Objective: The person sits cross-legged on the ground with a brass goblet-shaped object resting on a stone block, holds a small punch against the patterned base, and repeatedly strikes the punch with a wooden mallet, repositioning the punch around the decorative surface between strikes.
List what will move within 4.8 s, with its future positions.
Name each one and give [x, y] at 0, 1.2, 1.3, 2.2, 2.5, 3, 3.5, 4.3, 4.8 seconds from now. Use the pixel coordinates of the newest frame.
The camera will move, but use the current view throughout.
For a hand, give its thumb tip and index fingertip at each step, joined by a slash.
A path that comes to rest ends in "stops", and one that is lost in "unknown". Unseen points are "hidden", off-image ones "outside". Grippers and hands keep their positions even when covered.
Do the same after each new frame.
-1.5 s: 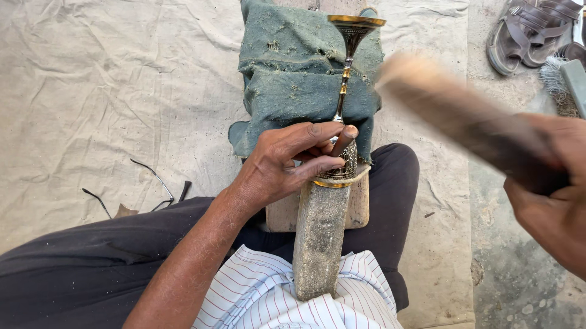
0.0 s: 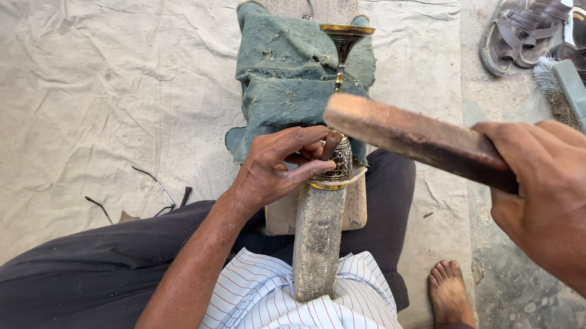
wooden mallet stick: [430, 143] [471, 111] [442, 133] [503, 142] [549, 175] [468, 112] [477, 96] [542, 92] [458, 106]
small brown punch: [331, 146] [324, 137] [323, 136] [316, 132] [326, 134] [332, 131] [338, 137] stops
left hand: [330, 168]/[333, 129] [329, 161]/[326, 121] [330, 163]/[326, 123] [326, 156]/[321, 114] [332, 161]/[327, 120] [339, 161]/[335, 119] [339, 162]/[339, 121] stops
right hand: [498, 178]/[486, 135] [468, 185]/[495, 155] [459, 187]/[479, 155] [461, 200]/[485, 186] [475, 189]/[487, 183] [503, 156]/[503, 118] [502, 159]/[496, 130] [490, 150]/[489, 133] [499, 155]/[499, 130]

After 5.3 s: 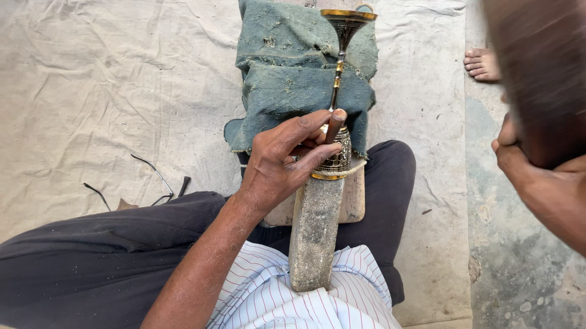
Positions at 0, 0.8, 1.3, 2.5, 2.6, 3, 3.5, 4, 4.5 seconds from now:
wooden mallet stick: [544, 80] [470, 89] [538, 100] [500, 129] [460, 144] [499, 125] [431, 80] [431, 50] [500, 52]
small brown punch: [334, 127] [335, 129] [333, 132] [352, 141] [352, 142] [316, 114] [315, 124] [321, 117] [324, 117]
left hand: [337, 152]/[337, 110] [337, 154]/[337, 113] [337, 154]/[335, 115] [341, 160]/[351, 129] [341, 164]/[355, 132] [325, 140]/[319, 101] [328, 142]/[314, 107] [334, 144]/[320, 102] [334, 141]/[324, 101]
right hand: [492, 148]/[491, 145] [493, 146]/[499, 103] [540, 156]/[535, 144] [485, 181]/[495, 161] [480, 190]/[489, 167] [465, 186]/[475, 170] [502, 110]/[490, 68] [493, 99]/[482, 59] [484, 101]/[483, 71]

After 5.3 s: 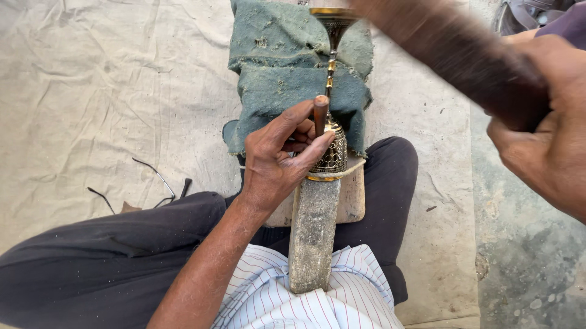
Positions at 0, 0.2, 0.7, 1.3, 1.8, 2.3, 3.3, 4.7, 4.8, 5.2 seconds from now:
wooden mallet stick: [460, 57] [469, 55] [439, 92] [437, 101] [512, 90] [517, 115] [545, 61] [389, 72] [369, 39] [386, 57]
small brown punch: [320, 116] [321, 117] [321, 119] [328, 122] [312, 105] [343, 119] [287, 119] [304, 113] stops
left hand: [329, 138]/[319, 99] [329, 140]/[319, 101] [329, 139]/[320, 102] [335, 143]/[327, 106] [324, 131]/[316, 90] [337, 151]/[351, 107] [310, 130]/[294, 119] [321, 130]/[300, 94] [323, 131]/[304, 96] [324, 129]/[306, 94]
right hand: [494, 110]/[486, 88] [490, 108]/[486, 77] [507, 110]/[493, 90] [522, 119]/[506, 102] [485, 137]/[509, 92] [467, 184]/[484, 159] [471, 143]/[484, 84] [469, 72]/[424, 28] [460, 66]/[425, 20] [451, 68]/[433, 30]

